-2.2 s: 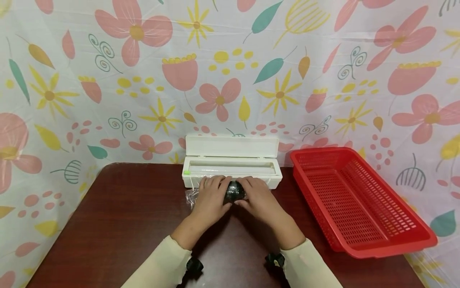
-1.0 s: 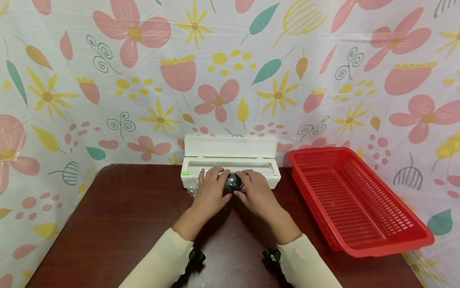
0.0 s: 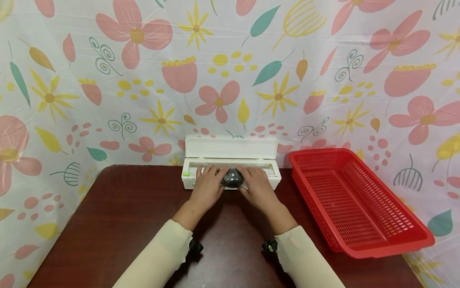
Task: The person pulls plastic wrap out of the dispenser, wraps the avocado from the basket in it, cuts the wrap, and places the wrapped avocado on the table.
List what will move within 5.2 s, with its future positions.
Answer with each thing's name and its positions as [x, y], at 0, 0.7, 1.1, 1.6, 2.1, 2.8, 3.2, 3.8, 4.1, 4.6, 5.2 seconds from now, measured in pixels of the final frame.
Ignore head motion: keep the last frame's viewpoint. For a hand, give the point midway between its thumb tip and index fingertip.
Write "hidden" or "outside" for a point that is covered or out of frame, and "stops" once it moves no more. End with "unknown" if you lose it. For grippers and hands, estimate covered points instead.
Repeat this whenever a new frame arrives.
dark green avocado: [232, 178] [231, 171] [232, 168] [234, 165] [234, 163] [233, 167] [234, 173] [234, 186] [234, 192] [232, 198] [231, 200]
clear plastic wrap sheet: [232, 177] [231, 171] [232, 168] [234, 165] [234, 163] [233, 167] [234, 172] [234, 182] [233, 187] [232, 190] [231, 191]
left hand: [235, 177] [232, 169] [233, 165] [234, 161] [233, 160] [233, 164] [233, 169] [233, 184] [233, 190] [234, 198] [235, 202]
right hand: [245, 177] [246, 169] [247, 165] [248, 162] [248, 160] [249, 164] [250, 170] [250, 184] [250, 190] [247, 197] [243, 201]

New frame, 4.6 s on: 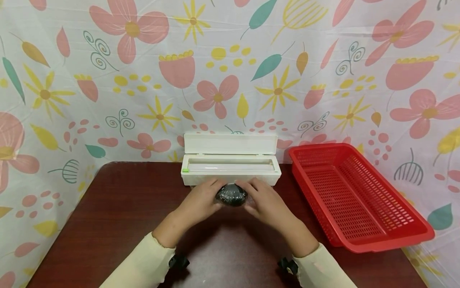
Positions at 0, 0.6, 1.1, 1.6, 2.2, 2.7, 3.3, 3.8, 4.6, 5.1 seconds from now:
clear plastic wrap sheet: [231, 186] [230, 188] [229, 188] [229, 187] [228, 185] [228, 184] [228, 184] [228, 185] [223, 187] [222, 187]
left hand: [233, 195] [234, 199] [233, 200] [233, 193] [233, 189] [232, 187] [231, 188] [231, 189] [210, 172] [196, 166]
right hand: [247, 194] [243, 198] [239, 198] [237, 194] [239, 190] [238, 187] [239, 189] [238, 189] [237, 188] [237, 185]

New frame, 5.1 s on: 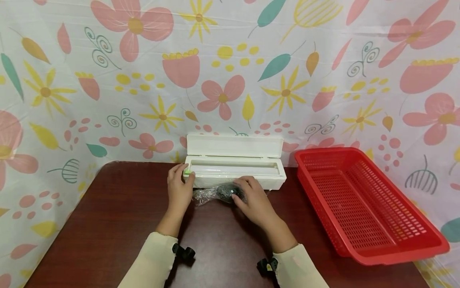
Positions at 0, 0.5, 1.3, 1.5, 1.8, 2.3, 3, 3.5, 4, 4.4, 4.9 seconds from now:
clear plastic wrap sheet: [225, 190] [223, 191] [247, 196] stops
right hand: [240, 188] [235, 189] [218, 186] [214, 184] [208, 181] [202, 175] stops

